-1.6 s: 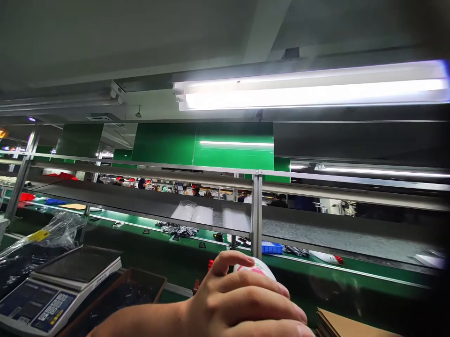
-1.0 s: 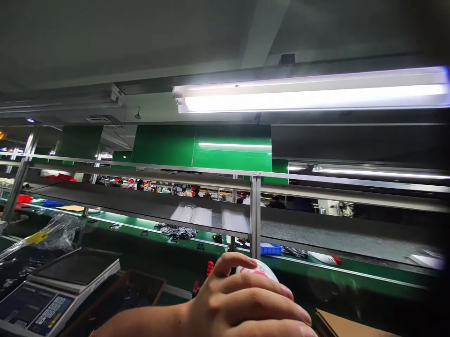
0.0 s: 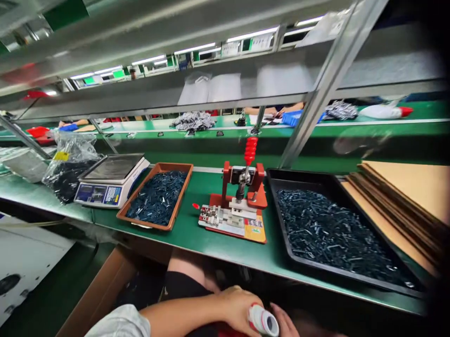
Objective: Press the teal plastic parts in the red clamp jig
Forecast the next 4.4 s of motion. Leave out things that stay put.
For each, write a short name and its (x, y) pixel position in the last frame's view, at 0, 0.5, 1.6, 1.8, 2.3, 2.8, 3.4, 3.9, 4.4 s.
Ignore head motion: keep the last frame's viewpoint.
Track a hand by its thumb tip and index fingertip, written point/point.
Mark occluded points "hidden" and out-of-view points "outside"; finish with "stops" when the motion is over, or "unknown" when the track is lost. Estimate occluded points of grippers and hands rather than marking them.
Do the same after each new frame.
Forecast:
white drink bottle: (260, 320) (248, 321) (243, 324) (243, 322) (242, 319) (244, 322) (244, 320) (248, 317) (247, 309)
pink bottle cap: hidden (259, 324) (254, 332) (255, 331) (253, 327) (257, 331) (254, 326) hidden hidden
left hand: outside/(263, 318) outside/(252, 316) outside/(245, 319) outside/(245, 318) outside/(245, 316) outside/(248, 318) (243, 333)/(249, 314) outside/(249, 310) (254, 332)/(249, 304)

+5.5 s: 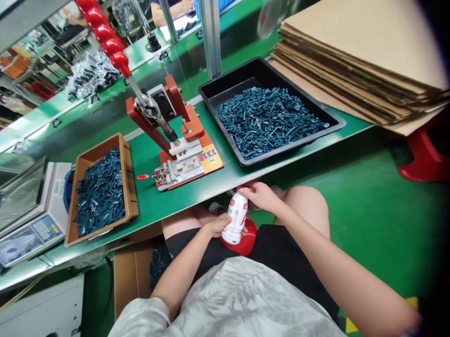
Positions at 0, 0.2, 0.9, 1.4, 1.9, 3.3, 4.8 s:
white drink bottle: (235, 218) (235, 220) (240, 228) (241, 231) (242, 230) (243, 230) (244, 224)
pink bottle cap: hidden hidden (243, 192) (244, 192) (245, 192) (245, 191) (254, 191)
left hand: (230, 219)/(243, 224) (230, 221)/(243, 226) (234, 236)/(250, 235) (235, 239)/(252, 239) (236, 238)/(253, 239) (236, 239)/(254, 239) (239, 226)/(242, 216)

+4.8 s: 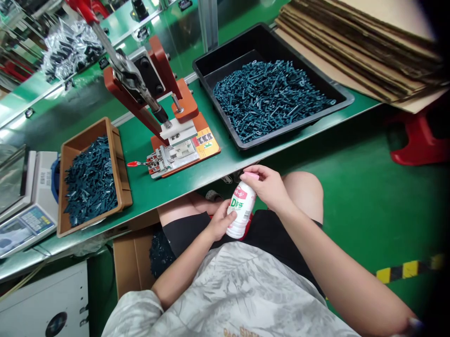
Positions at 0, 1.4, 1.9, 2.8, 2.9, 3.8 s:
left hand: (234, 212)/(238, 202) (230, 210)/(245, 207) (230, 210)/(245, 207) (231, 210)/(248, 210) stops

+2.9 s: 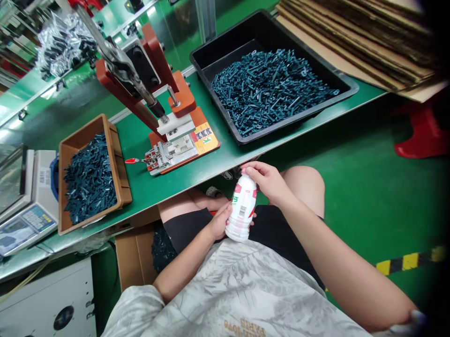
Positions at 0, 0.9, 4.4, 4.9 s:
left hand: (232, 206)/(248, 205) (232, 207)/(250, 207) (194, 201)/(198, 181) (192, 201)/(197, 181)

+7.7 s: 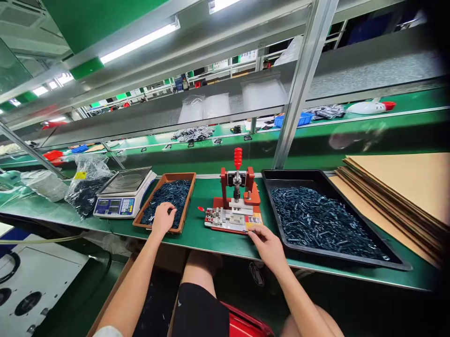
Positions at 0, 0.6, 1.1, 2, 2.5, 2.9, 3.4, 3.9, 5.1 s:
slim teal plastic strip: (255, 233) (253, 230) (251, 232) (243, 220) (238, 219) (238, 220) (238, 220) (239, 221) hidden
small teal plastic piece: (170, 210) (229, 219) (231, 219) (234, 220) (232, 219) (232, 219) (231, 219) (232, 220) hidden
left hand: (173, 209)/(173, 209) (229, 221)/(231, 220) (236, 217)/(235, 216) (237, 225)/(235, 217) (237, 224)/(236, 218) (237, 224)/(236, 218) (237, 224)/(236, 219) (236, 223)/(236, 219) (243, 171)/(229, 153)
right hand: (249, 231)/(248, 230) (249, 230)/(250, 227) (251, 232)/(246, 229) (244, 219)/(244, 219) (240, 218)/(237, 213) (240, 217)/(236, 211) (239, 217)/(236, 211) (241, 217)/(237, 211) (243, 216)/(239, 213)

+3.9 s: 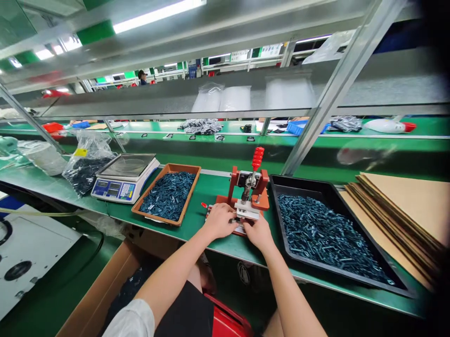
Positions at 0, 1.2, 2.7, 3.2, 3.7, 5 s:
left hand: (237, 224)/(237, 220) (262, 173)/(248, 151) (212, 231)/(201, 216) (154, 276)/(152, 274) (178, 217)/(181, 210) (185, 201)/(186, 197)

